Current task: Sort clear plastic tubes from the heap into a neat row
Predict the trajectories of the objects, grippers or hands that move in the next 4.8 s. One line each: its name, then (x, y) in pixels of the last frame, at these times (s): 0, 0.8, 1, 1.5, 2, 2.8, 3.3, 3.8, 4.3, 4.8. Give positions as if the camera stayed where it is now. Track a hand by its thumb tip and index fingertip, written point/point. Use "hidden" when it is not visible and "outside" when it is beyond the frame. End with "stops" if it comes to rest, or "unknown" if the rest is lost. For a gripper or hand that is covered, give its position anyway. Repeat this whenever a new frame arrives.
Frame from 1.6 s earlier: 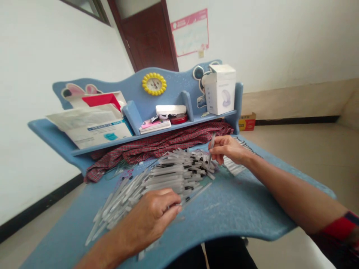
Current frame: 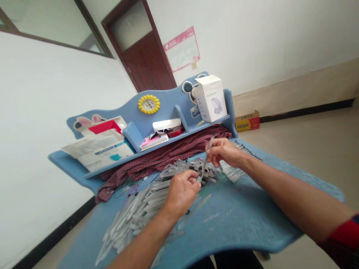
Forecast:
clear plastic pen tube with dark tip: (206, 160) (198, 168) (197, 171) (194, 174) (194, 172) hidden hidden hidden hidden hidden
clear plastic pen tube: (189, 209) (189, 209) (189, 209) (189, 209) (189, 209) (189, 209) (189, 209) (184, 215) (182, 217) (175, 208)
left hand: (199, 183)/(200, 177) (190, 189)/(191, 188) (187, 192)/(189, 191) (186, 194)/(189, 195) (186, 188)/(187, 191) (188, 193)/(191, 196) (183, 190)/(186, 194) (173, 190)/(175, 193) (176, 195)/(179, 198) (185, 211)/(186, 218)
right hand: (207, 154)/(207, 153) (198, 169)/(196, 167) (196, 172)/(194, 170) (191, 173)/(191, 172) (197, 175)/(196, 177) (233, 151)/(230, 151) (220, 156)/(221, 158) (206, 196)/(206, 195) (212, 202)/(211, 206) (193, 195)/(198, 197)

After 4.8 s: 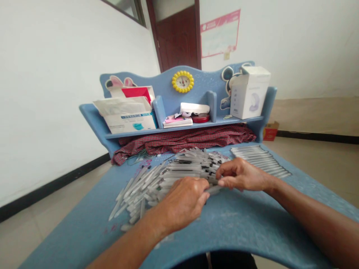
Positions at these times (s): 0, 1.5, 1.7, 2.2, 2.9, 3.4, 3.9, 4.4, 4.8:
clear plastic pen tube: (212, 190) (197, 163) (199, 165) (202, 171) (211, 168) (212, 170) stops
left hand: (207, 196)/(206, 203) (184, 172)/(186, 176) (186, 175)/(189, 177) (195, 180)/(194, 181) (210, 177)/(208, 176) (211, 179)/(210, 179) stops
right hand: (218, 183)/(220, 186) (235, 152)/(240, 157) (236, 151)/(241, 156) (232, 158)/(235, 162) (227, 164)/(226, 166) (227, 163)/(224, 165) (224, 164)/(217, 161) (223, 162)/(222, 160) (224, 164)/(223, 162)

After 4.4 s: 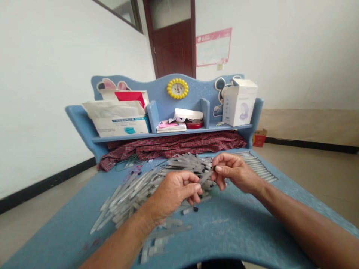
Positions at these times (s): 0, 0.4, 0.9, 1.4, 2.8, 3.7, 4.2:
clear plastic pen tube: (204, 179) (205, 178) (205, 181) (205, 181) (204, 185) (204, 184) (204, 188)
left hand: (204, 186)/(203, 189) (205, 187)/(203, 189) (206, 189)/(204, 193) (203, 190)/(202, 193) (200, 194)/(200, 196) (201, 192)/(201, 203) (204, 193)/(202, 206)
right hand: (216, 169)/(214, 167) (217, 171)/(215, 168) (216, 173)/(214, 170) (215, 177)/(214, 174) (212, 180)/(215, 186) (212, 182)/(215, 184) (212, 187)/(215, 187)

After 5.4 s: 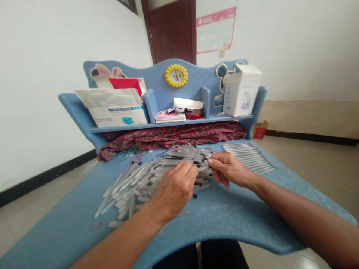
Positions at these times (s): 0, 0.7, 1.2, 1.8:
right hand: (206, 162)/(216, 174) (206, 164)/(216, 177) (208, 153)/(207, 169) (207, 163)/(216, 174)

